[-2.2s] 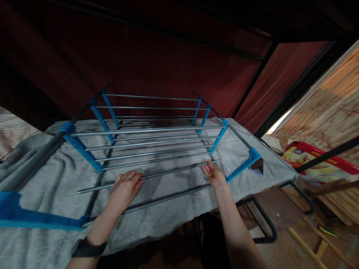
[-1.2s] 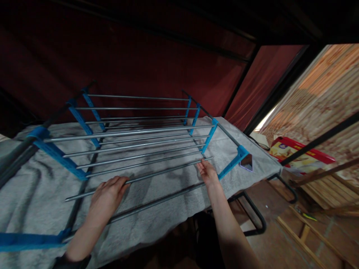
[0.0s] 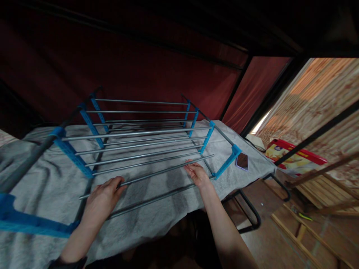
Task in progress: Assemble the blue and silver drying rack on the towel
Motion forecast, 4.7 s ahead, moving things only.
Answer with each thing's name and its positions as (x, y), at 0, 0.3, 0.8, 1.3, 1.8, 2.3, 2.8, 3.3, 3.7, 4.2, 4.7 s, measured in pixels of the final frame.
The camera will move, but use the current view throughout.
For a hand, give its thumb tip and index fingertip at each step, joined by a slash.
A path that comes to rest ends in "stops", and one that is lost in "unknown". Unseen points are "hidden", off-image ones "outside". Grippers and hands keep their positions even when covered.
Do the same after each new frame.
left hand: (123, 186)/(123, 182) (118, 185)/(119, 183) (108, 184)/(109, 182) unknown
right hand: (188, 165)/(191, 162) (191, 162)/(194, 162) (201, 157)/(202, 158) (209, 156)/(213, 155) (207, 157)/(211, 159) (204, 157)/(207, 158) (200, 159)/(203, 158) (191, 161)/(194, 160) (189, 162)/(193, 160) (187, 163)/(191, 161) (191, 160)/(193, 163)

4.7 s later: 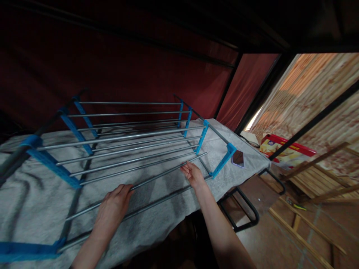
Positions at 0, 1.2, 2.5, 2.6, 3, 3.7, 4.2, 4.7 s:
left hand: (132, 192)/(132, 188) (136, 190)/(135, 187) (138, 191)/(139, 188) (138, 191)/(139, 189) (138, 190)/(139, 188) (140, 189)/(141, 186) (140, 190)/(141, 186) (134, 190)/(135, 186)

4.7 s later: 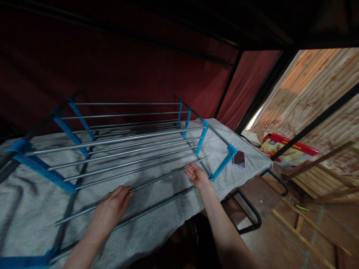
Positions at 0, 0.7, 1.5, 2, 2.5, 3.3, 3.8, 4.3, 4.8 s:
left hand: (131, 195)/(132, 190) (128, 196)/(128, 193) (99, 197)/(100, 193) unknown
right hand: (190, 163)/(191, 164) (194, 164)/(194, 163) (199, 163)/(203, 160) (200, 165)/(206, 163) (200, 165)/(207, 162) (196, 160)/(202, 157) (198, 162)/(204, 161) (195, 164)/(202, 162) (192, 165)/(196, 165)

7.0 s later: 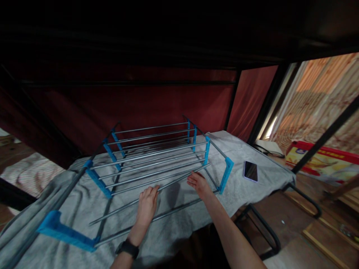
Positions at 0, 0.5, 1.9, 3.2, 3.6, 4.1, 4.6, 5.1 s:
left hand: (158, 193)/(161, 188) (149, 198)/(152, 194) (152, 193)/(152, 193) (153, 192)/(154, 193) (152, 194)/(153, 194) (148, 194)/(148, 192) stops
right hand: (191, 173)/(193, 174) (197, 172)/(200, 174) (203, 171)/(205, 169) (201, 171)/(204, 169) (198, 171)/(202, 171) (204, 168)/(206, 170) (206, 171)/(208, 171) (202, 172)/(203, 172)

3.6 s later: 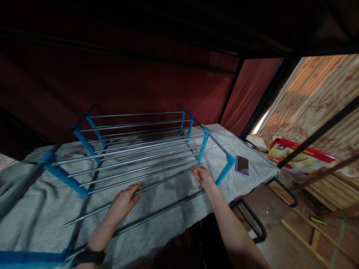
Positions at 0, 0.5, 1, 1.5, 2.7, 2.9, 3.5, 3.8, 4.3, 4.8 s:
right hand: (194, 167)/(198, 166) (200, 163)/(202, 166) (201, 166)/(203, 166) (197, 167)/(198, 167) (180, 176)/(182, 176) (181, 175)/(182, 175) (184, 172)/(184, 173) (184, 171)/(186, 173) (185, 172)/(188, 173) (187, 171)/(189, 172)

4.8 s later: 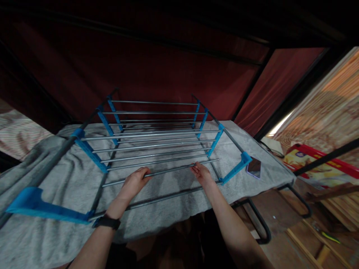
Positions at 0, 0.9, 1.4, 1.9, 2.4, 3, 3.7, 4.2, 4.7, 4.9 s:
right hand: (196, 163)/(198, 164) (197, 161)/(199, 165) (197, 165)/(200, 165) (196, 163)/(198, 163) (202, 160)/(203, 161) (207, 157)/(209, 160) (212, 157)/(214, 159) (213, 156)/(216, 158) (213, 156)/(216, 160) (211, 157)/(214, 161)

